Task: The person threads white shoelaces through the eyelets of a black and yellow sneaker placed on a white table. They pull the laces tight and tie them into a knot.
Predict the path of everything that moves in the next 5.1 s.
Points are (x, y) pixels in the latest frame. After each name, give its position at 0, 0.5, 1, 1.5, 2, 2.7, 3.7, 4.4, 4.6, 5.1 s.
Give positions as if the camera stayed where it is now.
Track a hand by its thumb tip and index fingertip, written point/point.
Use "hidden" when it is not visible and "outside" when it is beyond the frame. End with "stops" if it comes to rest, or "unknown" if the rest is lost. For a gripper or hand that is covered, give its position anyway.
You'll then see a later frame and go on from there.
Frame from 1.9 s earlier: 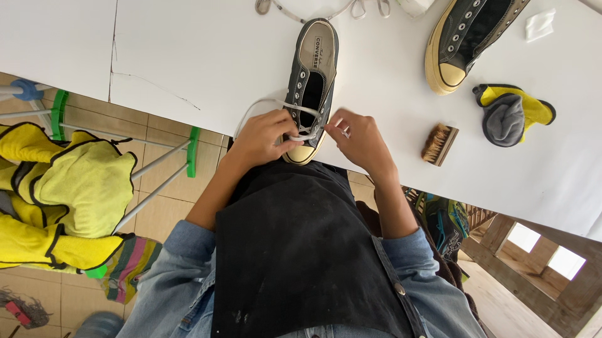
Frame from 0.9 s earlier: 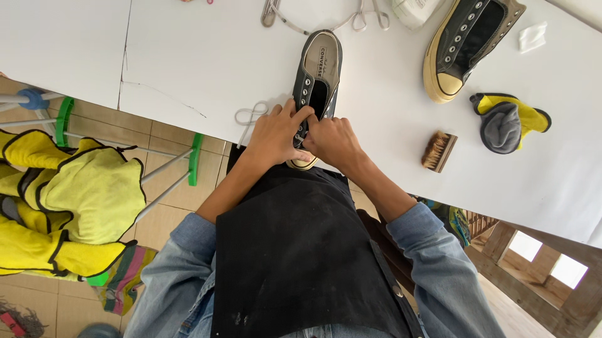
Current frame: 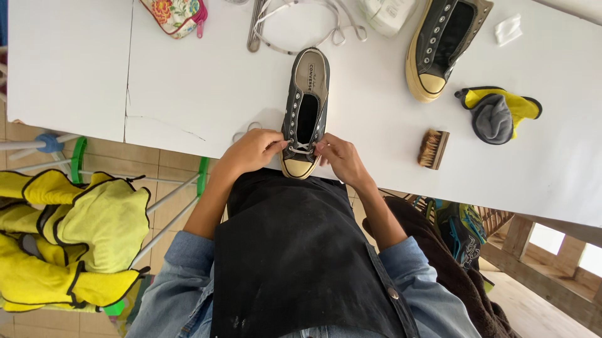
white shoelace: (300, 147) (323, 189) outside outside outside hidden hidden (422, 243) (328, 144) (297, 145)
left hand: (284, 142)/(276, 155) (284, 224)/(283, 234) (261, 164)/(262, 289) unknown
right hand: (318, 145)/(318, 152) (385, 221)/(379, 215) unknown

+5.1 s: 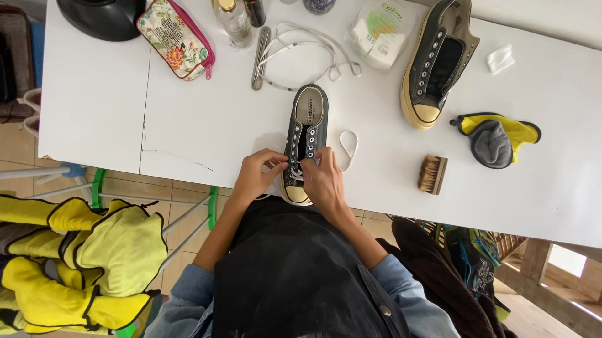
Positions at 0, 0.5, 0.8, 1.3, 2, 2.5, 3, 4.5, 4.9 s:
white shoelace: (296, 172) (296, 170) (293, 168) (295, 167) (287, 165) (297, 167) (299, 170) (306, 178) (307, 177)
left hand: (287, 163)/(288, 158) (289, 163)/(291, 155) (280, 158)/(279, 159) (272, 160)/(269, 147) (232, 159)/(225, 145) (280, 167)/(277, 177) (287, 174)/(285, 141) (320, 195)/(317, 178) (311, 174)/(311, 171)
right hand: (304, 164)/(304, 166) (297, 164)/(298, 162) (297, 172)/(299, 164) (307, 177)/(309, 170) (312, 179)/(307, 170) (331, 164)/(312, 147) (308, 179)/(310, 180) (316, 181)/(320, 187) (318, 172)/(320, 179)

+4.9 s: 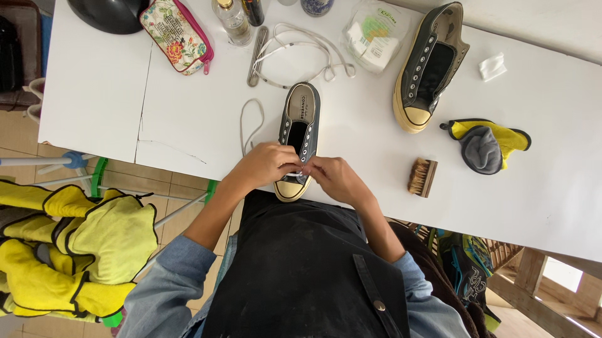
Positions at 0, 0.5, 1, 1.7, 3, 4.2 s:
left hand: (300, 169)/(300, 167) (292, 152)/(291, 157) (295, 156)/(292, 159) (296, 156)/(295, 160) (300, 159)/(297, 161) (300, 161)/(295, 164)
right hand: (305, 168)/(307, 174) (309, 147)/(305, 137) (308, 167)/(309, 160) (310, 169)/(309, 163) (309, 167)/(310, 162) (310, 169)/(314, 167)

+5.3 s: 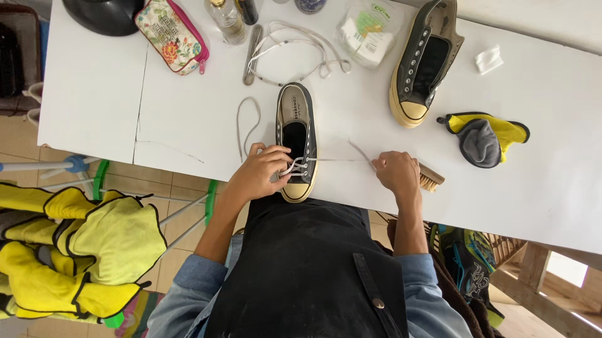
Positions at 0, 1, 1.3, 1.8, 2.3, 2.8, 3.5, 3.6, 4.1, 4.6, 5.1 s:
white shoelace: (303, 164) (295, 167) (297, 167) (298, 205) (305, 256) (315, 285) (330, 334) (335, 337) outside (321, 318) (295, 171)
wooden shoe brush: (428, 177) (416, 178) stops
left hand: (292, 175)/(280, 177) (280, 155)/(278, 166) (271, 163)/(271, 176) (192, 192)/(248, 191) (333, 145)/(346, 66) (367, 180)/(322, 124) unknown
right hand: (375, 161)/(378, 166) (306, 161)/(311, 163) (316, 172)/(316, 171) (379, 164)/(363, 163) (369, 111)/(465, 80) (430, 80)/(459, 62) (496, 116)/(510, 119) (507, 122)/(523, 118) (539, 153)/(543, 165) (487, 166)/(480, 144) (318, 166)/(316, 156)

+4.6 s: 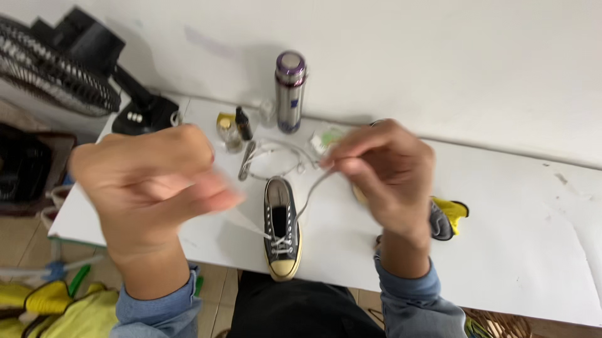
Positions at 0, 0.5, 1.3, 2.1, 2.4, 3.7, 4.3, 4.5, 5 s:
white shoelace: (282, 240) (281, 247) (274, 245) (267, 240) (266, 237) (274, 242) (275, 242) (267, 244) (288, 239)
left hand: (232, 186)/(213, 144) (262, 246)/(256, 236) (266, 236)/(265, 231) (235, 232)/(238, 231) (178, 240)/(174, 241) (242, 236)/(238, 239) (265, 237)/(266, 241) (271, 249)/(266, 233) (294, 257)/(292, 245)
right hand: (342, 161)/(342, 156) (301, 241)/(298, 232) (273, 235)/(274, 233) (275, 243)/(271, 227) (284, 245)/(278, 228) (288, 232)/(278, 218) (282, 230)/(282, 225) (270, 248)/(271, 242) (300, 234)/(301, 232)

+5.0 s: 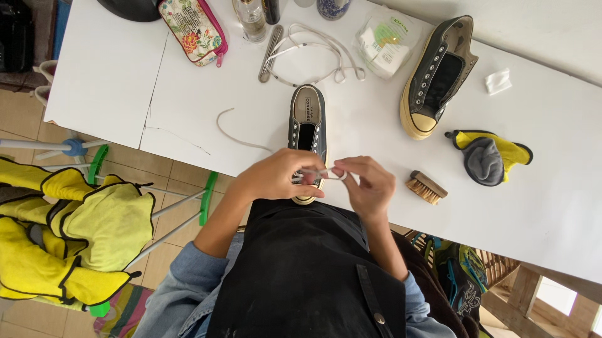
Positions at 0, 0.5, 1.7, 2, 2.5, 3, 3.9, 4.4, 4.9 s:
white shoelace: (318, 174) (296, 161) (297, 160) (304, 160) (306, 164) stops
left hand: (324, 197)/(323, 182) (295, 158)/(299, 159) (300, 172)/(305, 156) (308, 176)/(313, 160) (308, 165)/(310, 161) (307, 154)/(301, 155) (304, 151)/(303, 155) (304, 151)/(304, 156) (312, 152)/(310, 156)
right hand: (333, 168)/(335, 166) (290, 168)/(291, 178) (302, 168)/(303, 174) (308, 167)/(310, 174) (313, 163)/(315, 171) (315, 145)/(310, 145) (319, 161)/(320, 151) stops

